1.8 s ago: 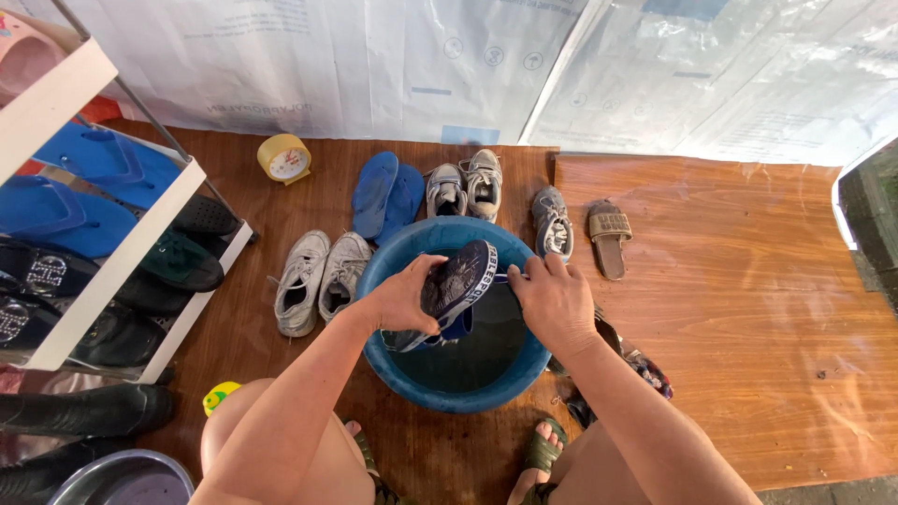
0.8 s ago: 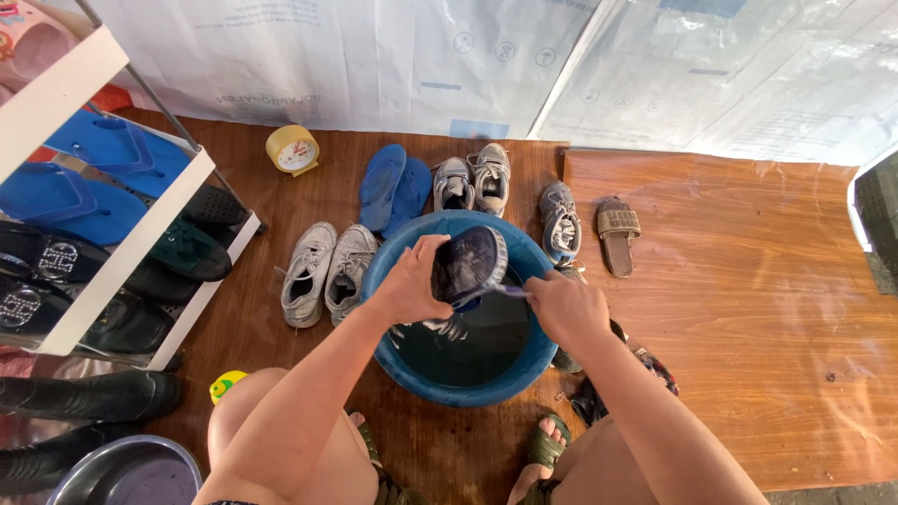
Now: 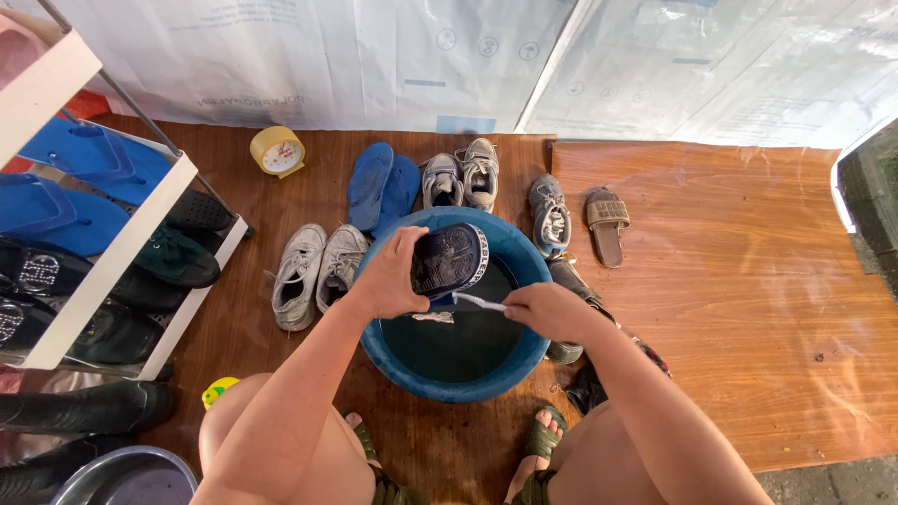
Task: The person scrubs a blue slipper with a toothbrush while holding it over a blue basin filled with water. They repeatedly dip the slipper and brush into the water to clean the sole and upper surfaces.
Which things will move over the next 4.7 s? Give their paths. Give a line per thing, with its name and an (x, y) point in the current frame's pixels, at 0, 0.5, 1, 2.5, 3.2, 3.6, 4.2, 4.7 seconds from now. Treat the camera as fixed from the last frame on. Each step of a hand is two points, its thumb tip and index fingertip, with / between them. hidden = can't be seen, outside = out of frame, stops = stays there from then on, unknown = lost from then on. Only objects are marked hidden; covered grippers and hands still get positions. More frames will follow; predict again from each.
navy blue two-strap slipper: (448, 264) (463, 274) (474, 294) (416, 284) (413, 292) (430, 297) (438, 302) (425, 298)
white and purple toothbrush: (488, 304) (491, 293) (495, 283) (457, 286) (450, 307) (455, 310) (463, 313) (473, 303)
left hand: (422, 301)/(428, 228) (440, 307)/(443, 232) (457, 320)/(455, 257) (371, 272)/(414, 257) (372, 283)/(404, 269) (401, 287)/(433, 276) (414, 283)/(439, 281) (397, 280)/(419, 278)
right hand: (504, 307)/(501, 310) (501, 293)/(494, 299) (494, 293)/(491, 304) (487, 309)/(472, 288) (486, 332)/(477, 310) (485, 338)/(471, 313) (483, 332)/(472, 312) (507, 329)/(494, 308)

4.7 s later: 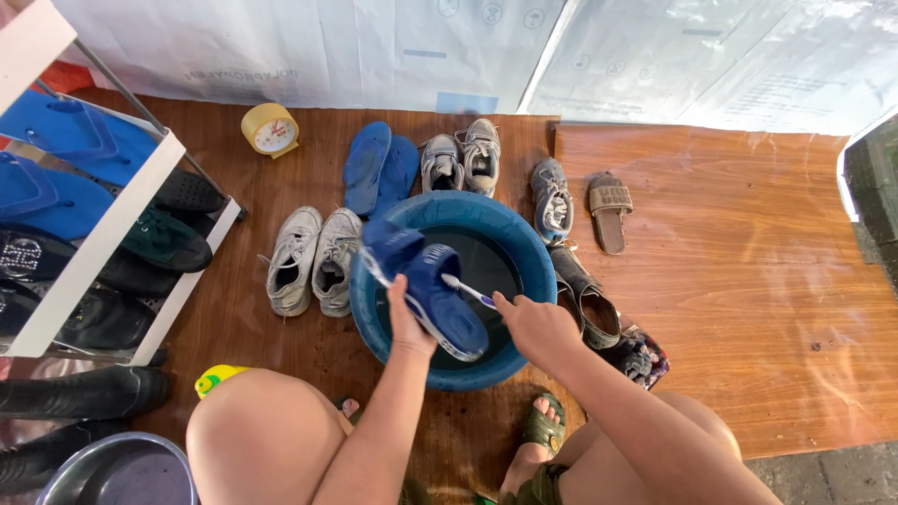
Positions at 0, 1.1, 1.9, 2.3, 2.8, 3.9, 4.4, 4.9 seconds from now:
navy blue two-strap slipper: (425, 288) (434, 299) (438, 304) (464, 312) (434, 299) (453, 300) (438, 297) (458, 305)
white and purple toothbrush: (474, 293) (474, 323) (488, 322) (492, 309) (497, 321) (493, 302) (470, 325) (480, 303)
left hand: (397, 269)/(419, 266) (396, 282)/(430, 272) (399, 285)/(435, 279) (434, 288)/(469, 287) (400, 284)/(432, 277) (429, 286)/(452, 282) (411, 276)/(432, 274) (438, 283)/(459, 284)
right hand: (509, 320)/(496, 299) (503, 348)/(490, 327) (520, 344)/(509, 330) (513, 336)/(503, 316) (529, 338)/(519, 323) (506, 330)/(510, 319) (491, 348)/(490, 337) (500, 327)/(503, 319)

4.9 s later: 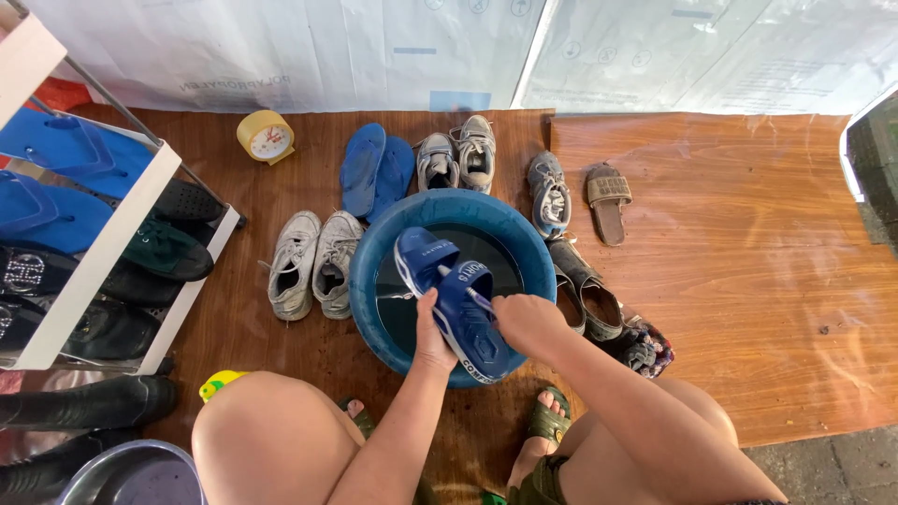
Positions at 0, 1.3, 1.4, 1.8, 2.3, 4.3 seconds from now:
navy blue two-strap slipper: (455, 302) (420, 295) (432, 296) (446, 298) (422, 288) (434, 303)
white and purple toothbrush: (477, 299) (461, 327) (466, 319) (483, 300) (474, 316) (467, 335)
left hand: (433, 281)/(455, 281) (382, 280)/(408, 272) (404, 279)/(426, 273) (415, 280)/(446, 275) (385, 276)/(416, 264) (391, 288)/(431, 269)
right hand: (497, 322)/(501, 314) (488, 350)/(499, 362) (486, 342)/(494, 350) (496, 329)/(506, 327) (507, 349)/(509, 333) outside

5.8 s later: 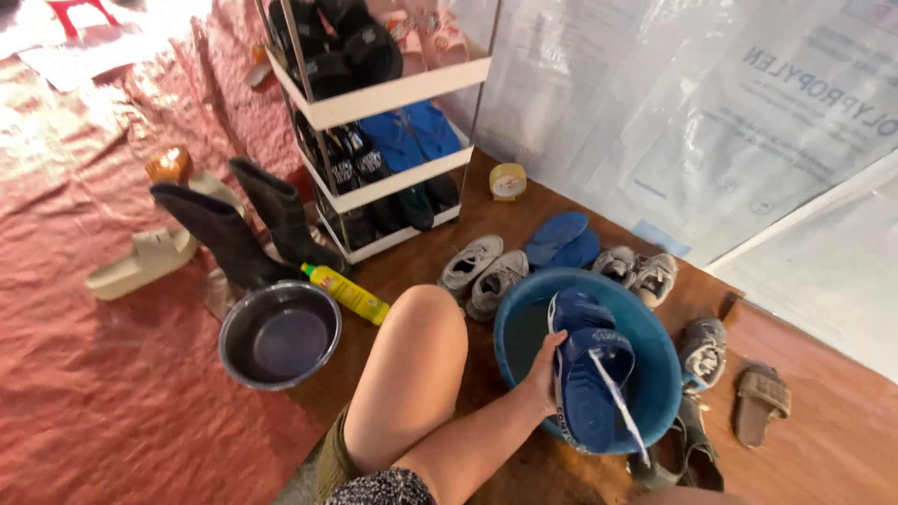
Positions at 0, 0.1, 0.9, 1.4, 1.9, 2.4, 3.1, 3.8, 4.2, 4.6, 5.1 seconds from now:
navy blue two-strap slipper: (589, 368) (601, 372) (568, 345) (586, 352) (564, 342) (600, 368) (554, 317) (552, 312) (574, 328) stops
white and purple toothbrush: (619, 404) (633, 409) (611, 373) (624, 373) (595, 388) (642, 380) (595, 377) (599, 360) (614, 346) (607, 341) (623, 330)
left hand: (576, 330)/(604, 339) (573, 333)/(602, 343) (560, 308)/(580, 326) (569, 329)/(591, 339) (555, 311)/(560, 314) (599, 345)/(606, 352) (532, 286)/(559, 300) (529, 284)/(560, 293) (551, 295)/(571, 310) (553, 291)/(574, 306) (567, 288)/(571, 302)

